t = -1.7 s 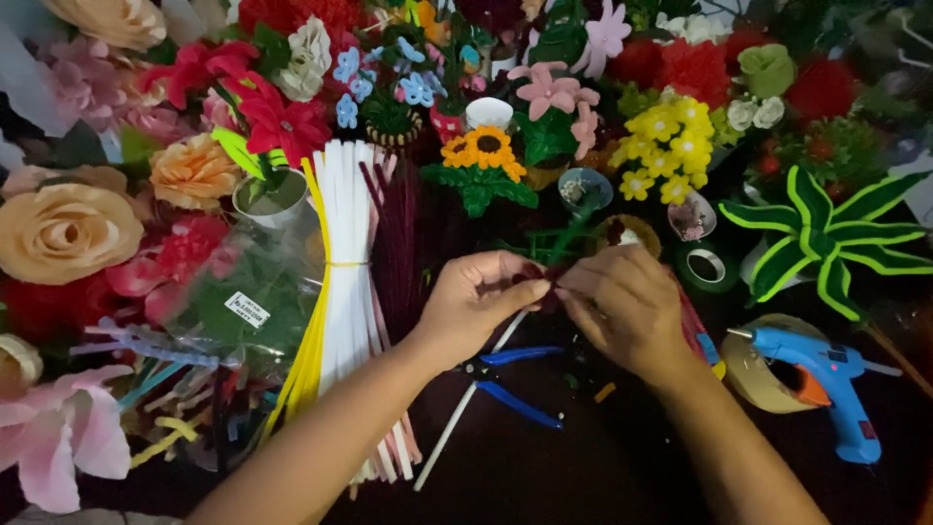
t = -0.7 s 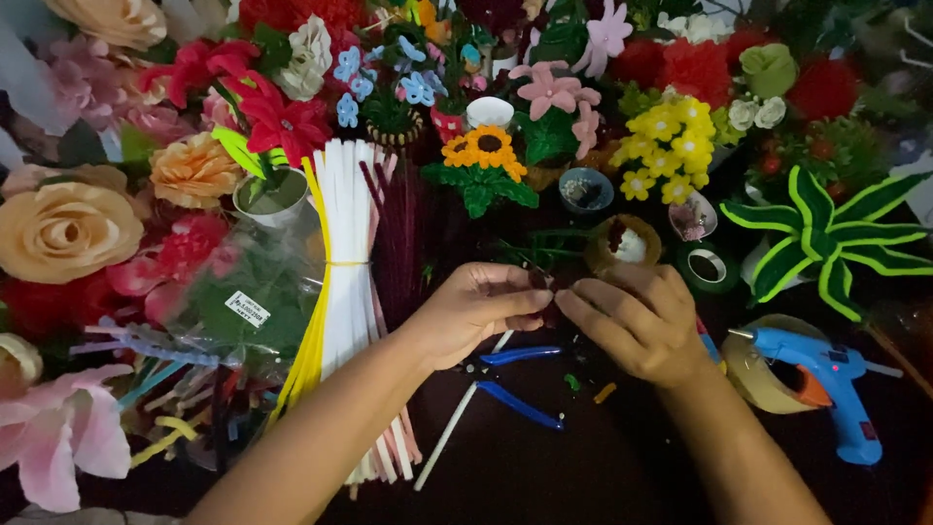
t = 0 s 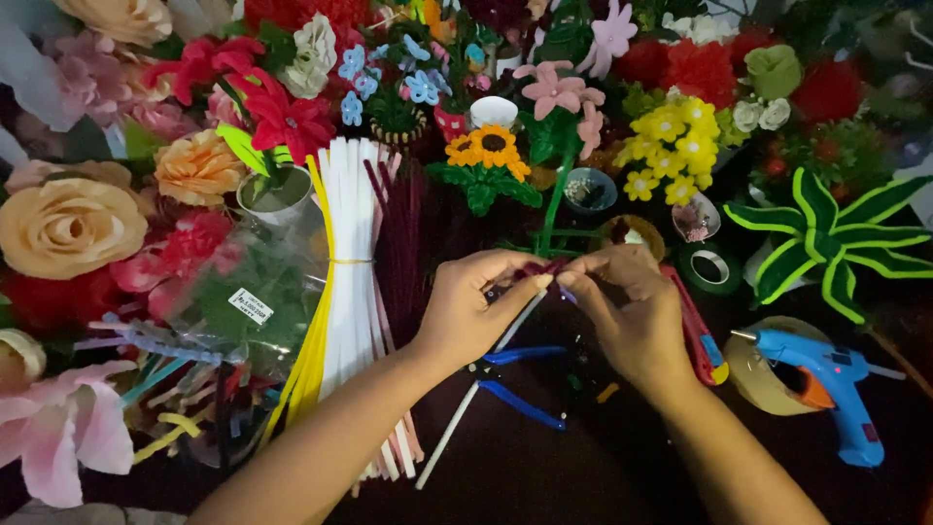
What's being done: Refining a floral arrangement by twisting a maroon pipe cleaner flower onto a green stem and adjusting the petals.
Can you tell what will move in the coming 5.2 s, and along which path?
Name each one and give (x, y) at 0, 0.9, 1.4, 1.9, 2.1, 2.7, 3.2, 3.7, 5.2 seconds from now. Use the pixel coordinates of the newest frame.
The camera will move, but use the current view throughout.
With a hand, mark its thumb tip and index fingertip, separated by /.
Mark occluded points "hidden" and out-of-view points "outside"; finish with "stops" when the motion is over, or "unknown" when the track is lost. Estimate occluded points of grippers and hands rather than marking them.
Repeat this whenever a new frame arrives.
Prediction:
left hand: (547, 275)/(552, 266) (535, 264)/(534, 257) (543, 269)/(542, 260) (537, 258)/(535, 250) (547, 273)/(543, 257) (536, 265)/(533, 256) (544, 267)/(543, 260) (544, 274)/(543, 265) (549, 283)/(547, 280)
right hand: (562, 269)/(567, 270) (553, 271)/(561, 259) (556, 272)/(556, 281) (552, 267)/(556, 267) (554, 272)/(555, 275) (545, 273)/(550, 270) (548, 274)/(547, 288) (558, 265)/(559, 263) (567, 266)/(569, 268)

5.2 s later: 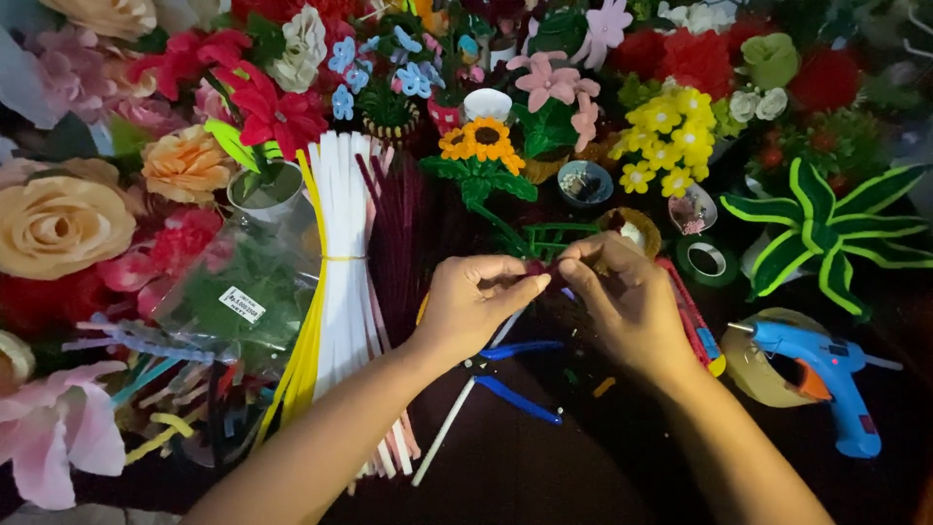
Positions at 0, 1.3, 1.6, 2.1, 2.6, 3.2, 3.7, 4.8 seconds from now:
right hand: (562, 260)/(564, 262) (561, 267)/(557, 273) stops

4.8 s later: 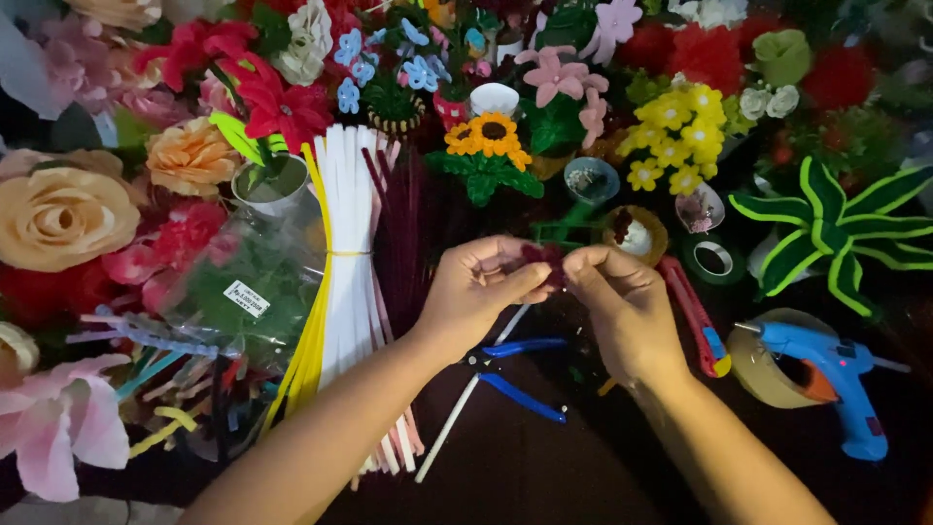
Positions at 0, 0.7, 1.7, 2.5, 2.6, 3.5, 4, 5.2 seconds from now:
left hand: (554, 269)/(553, 256) (548, 273)/(545, 264) (551, 271)/(535, 262) (549, 272)/(538, 260) (544, 267)/(539, 248) (548, 271)/(542, 259) (548, 276)/(546, 263) (530, 260)/(533, 250)
right hand: (560, 258)/(557, 270) (563, 264)/(564, 276) (570, 262)/(563, 274) (559, 262)/(556, 270) (573, 254)/(566, 262) (559, 268)/(558, 271) (556, 259)/(554, 263) (547, 262)/(552, 248)

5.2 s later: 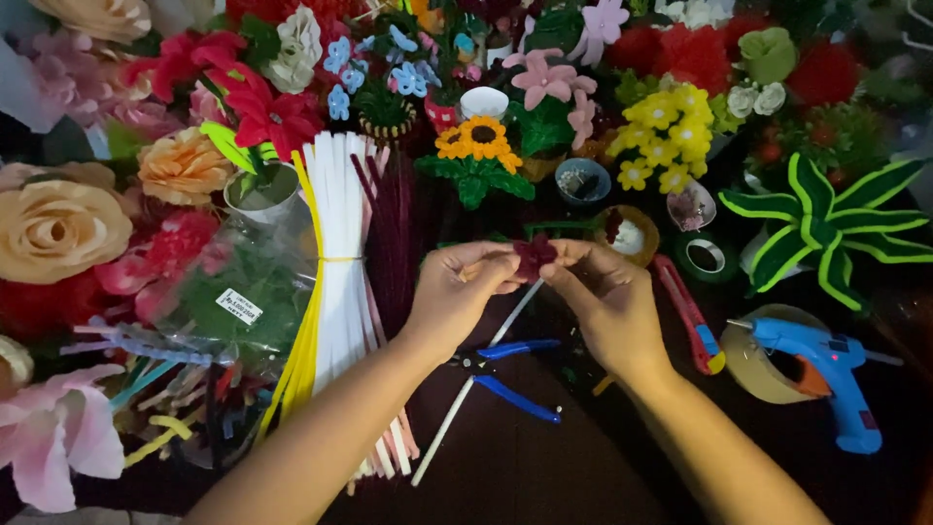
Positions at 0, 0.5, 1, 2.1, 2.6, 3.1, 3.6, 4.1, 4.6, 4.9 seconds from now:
right hand: (536, 263)/(541, 249) (533, 259)/(527, 265) (539, 268)/(542, 269) (549, 257)/(550, 260) (558, 261)/(560, 270) (537, 270)/(537, 276) (547, 266)/(547, 268) (547, 264)/(548, 266) stops

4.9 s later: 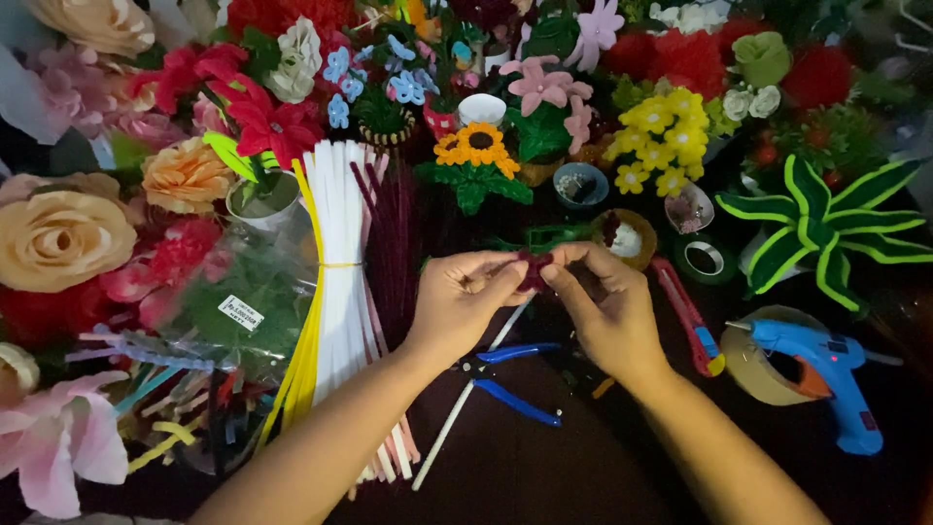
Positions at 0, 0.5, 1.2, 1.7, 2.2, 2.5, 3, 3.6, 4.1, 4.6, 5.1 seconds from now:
maroon pipe cleaner flower with green stem: (532, 270) (535, 268) (533, 264) (533, 261) (539, 264) (532, 257) (538, 262) (551, 307) (549, 306) (545, 305) (536, 285)
left hand: (526, 270)/(533, 259) (529, 270)/(531, 255) (537, 272)/(530, 249) (526, 264)/(528, 246) (528, 271)/(531, 253) (529, 268)/(520, 257) (533, 271)/(530, 258) (536, 297)/(546, 292) (542, 301)/(552, 299) (532, 305)/(543, 295) (528, 280)/(536, 276)
right hand: (546, 262)/(546, 267) (535, 267)/(544, 263) (548, 258)/(546, 258) (540, 254)/(535, 258) (548, 266)/(553, 240) (532, 277)/(547, 261) (537, 266)/(551, 264) (535, 316)/(527, 285) (539, 313)/(536, 303) (525, 350)/(526, 282) (545, 301)/(546, 260)

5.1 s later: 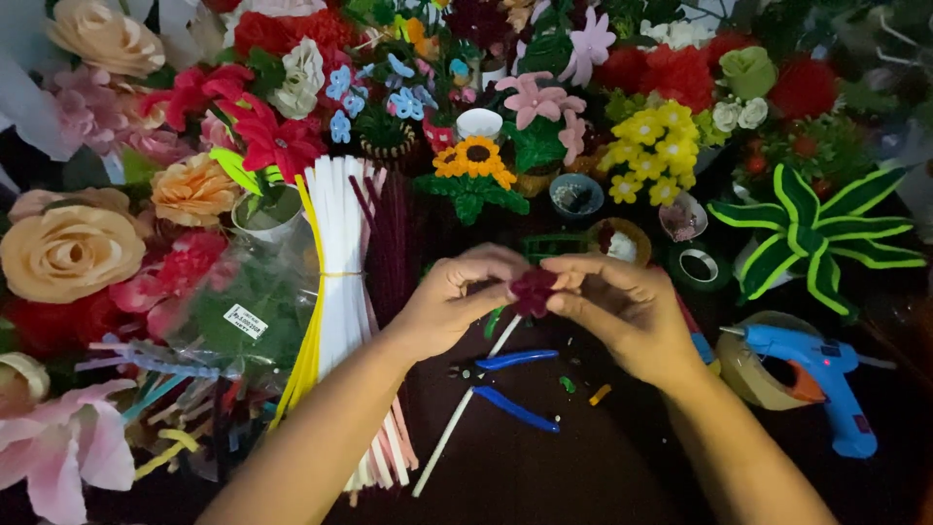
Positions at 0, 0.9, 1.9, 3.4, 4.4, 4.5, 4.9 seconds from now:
maroon pipe cleaner flower with green stem: (532, 292) (528, 270) (523, 276) (524, 273) (531, 286) (528, 293) (524, 292)
left hand: (525, 287)/(533, 283) (526, 278)/(522, 257) (522, 277)/(527, 263) (515, 279)/(515, 267) (534, 294)/(533, 279) (528, 289)/(527, 291) (511, 273)/(516, 291)
right hand: (541, 307)/(542, 267) (534, 276)/(536, 276) (546, 271)/(544, 274) (556, 259)/(545, 229) (549, 280)/(531, 279) (550, 285)/(529, 286) (528, 297)/(510, 307)

